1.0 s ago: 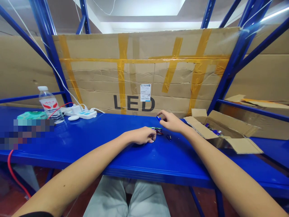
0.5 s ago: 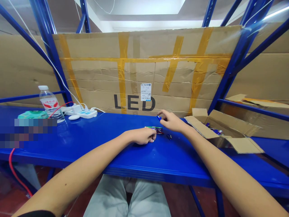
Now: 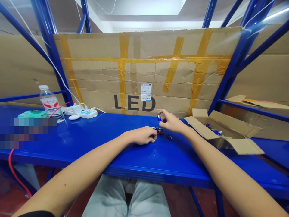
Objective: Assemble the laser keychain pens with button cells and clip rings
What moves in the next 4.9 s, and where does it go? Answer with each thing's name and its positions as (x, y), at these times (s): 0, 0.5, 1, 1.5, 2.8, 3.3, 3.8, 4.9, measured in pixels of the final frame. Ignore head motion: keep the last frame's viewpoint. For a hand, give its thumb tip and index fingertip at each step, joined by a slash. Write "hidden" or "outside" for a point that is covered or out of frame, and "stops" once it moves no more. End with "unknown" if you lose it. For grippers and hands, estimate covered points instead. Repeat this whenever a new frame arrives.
blue laser pen body: (159, 118) (154, 122) stops
small silver button cell: hidden (144, 143) (144, 143) (144, 143) (144, 143) (144, 143) hidden (148, 121)
left hand: (152, 139)/(154, 141) (151, 119)/(153, 119) (152, 119)/(155, 120) (154, 121)/(157, 120) (154, 120)/(152, 121) (150, 121)/(151, 122) (146, 143)/(145, 142) (153, 121)/(148, 122)
right hand: (162, 123)/(157, 116) (154, 127)/(153, 122) (154, 126)/(154, 125) (156, 125)/(151, 123) (153, 128)/(151, 127) (153, 123)/(152, 121) stops

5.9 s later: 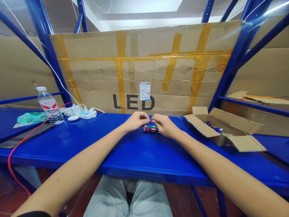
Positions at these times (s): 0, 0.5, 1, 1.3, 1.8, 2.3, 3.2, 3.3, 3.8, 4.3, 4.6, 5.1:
blue laser pen body: (151, 121) (152, 120) (152, 120) (151, 120) (153, 119) (150, 118) (150, 117) (150, 118) (152, 119) (151, 118) (149, 114) (150, 118)
pen end cap with clip ring: (169, 136) (169, 136) (169, 136) (169, 136) (169, 136) (169, 136) (168, 120) (166, 120) (155, 126) hidden hidden hidden
left hand: (151, 121)/(149, 122) (151, 120)/(149, 121) (151, 120)/(150, 122) (151, 120)/(150, 121) (155, 129)/(157, 113) (153, 125)/(151, 109) (152, 125)/(151, 109) (152, 125)/(152, 110) (153, 127)/(154, 110) (153, 126)/(154, 109) (154, 121)/(150, 106) (149, 122)/(149, 114)
right hand: (152, 121)/(151, 124) (153, 121)/(151, 122) (152, 121)/(150, 123) (152, 121)/(151, 123) (151, 114)/(153, 116) (165, 126)/(172, 128) (168, 122)/(165, 119) (165, 121)/(163, 117) (154, 126)/(152, 122) (150, 125)/(146, 120) (152, 120)/(148, 117) (154, 119)/(151, 112)

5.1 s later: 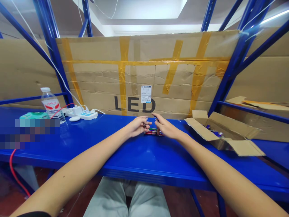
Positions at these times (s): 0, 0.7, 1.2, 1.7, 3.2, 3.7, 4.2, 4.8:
left hand: (150, 124)/(150, 117) (154, 123)/(150, 119) (149, 119)/(151, 119) (152, 122)/(152, 124) (151, 122)/(151, 125) (151, 121)/(150, 124) (147, 118)/(148, 118) (149, 119)/(148, 122)
right hand: (155, 122)/(152, 115) (151, 125)/(148, 124) (154, 123)/(151, 121) (154, 122)/(151, 120) (156, 122)/(151, 118) (155, 123)/(150, 118) (160, 117)/(157, 114) (155, 120)/(155, 120)

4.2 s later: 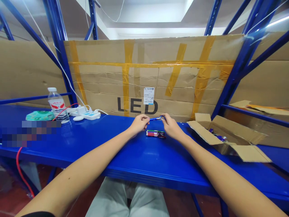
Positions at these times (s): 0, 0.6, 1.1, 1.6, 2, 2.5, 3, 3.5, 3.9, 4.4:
blue laser pen body: (153, 119) (153, 122) (158, 120) (161, 119) (156, 122) (154, 123) (153, 121) (153, 123) (152, 124) (152, 121)
pen end cap with clip ring: (161, 119) (161, 121) (166, 119) (168, 119) (164, 121) (160, 123) (159, 122) (158, 124) stops
left hand: (150, 119)/(150, 120) (151, 121)/(151, 123) (142, 112)/(151, 119) (141, 111)/(149, 118) (143, 110)/(155, 118) (154, 118)/(152, 123) (152, 118)/(150, 122) (153, 119)/(151, 122) (153, 118)/(147, 125) (152, 121)/(153, 121)
right hand: (162, 119)/(159, 116) (157, 122)/(157, 122) (162, 120)/(162, 121) (164, 119)/(164, 120) (160, 122)/(159, 122) (154, 123)/(152, 123) (159, 123)/(156, 123) (156, 126)/(157, 130) stops

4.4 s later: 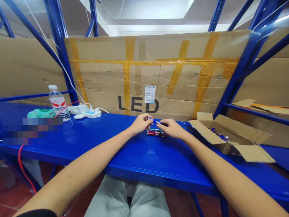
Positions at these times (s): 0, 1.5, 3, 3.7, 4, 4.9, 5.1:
blue laser pen body: (153, 120) (153, 122) (155, 123) (154, 121) (155, 124) (156, 124) (160, 122)
left hand: (153, 120)/(154, 120) (154, 124)/(156, 120) (156, 126)/(157, 124) (152, 122)/(154, 123) (156, 126)/(158, 125) (156, 124)/(155, 127) (152, 122)/(151, 125)

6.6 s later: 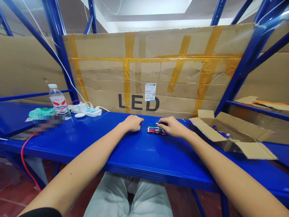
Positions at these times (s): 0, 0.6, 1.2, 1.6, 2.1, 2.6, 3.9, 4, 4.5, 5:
blue laser pen body: (158, 124) (158, 125) (157, 125) (157, 125) (158, 125) (156, 122) (157, 124) (157, 123) (155, 119) (155, 118)
left hand: (139, 126)/(141, 126) (138, 127)/(141, 128) (155, 126)/(157, 126) (155, 126)/(159, 126) (155, 124)/(156, 126) (156, 123)/(156, 124) (156, 123)/(157, 126) (156, 123)/(157, 125) (155, 115)/(155, 115) (156, 114)/(155, 117)

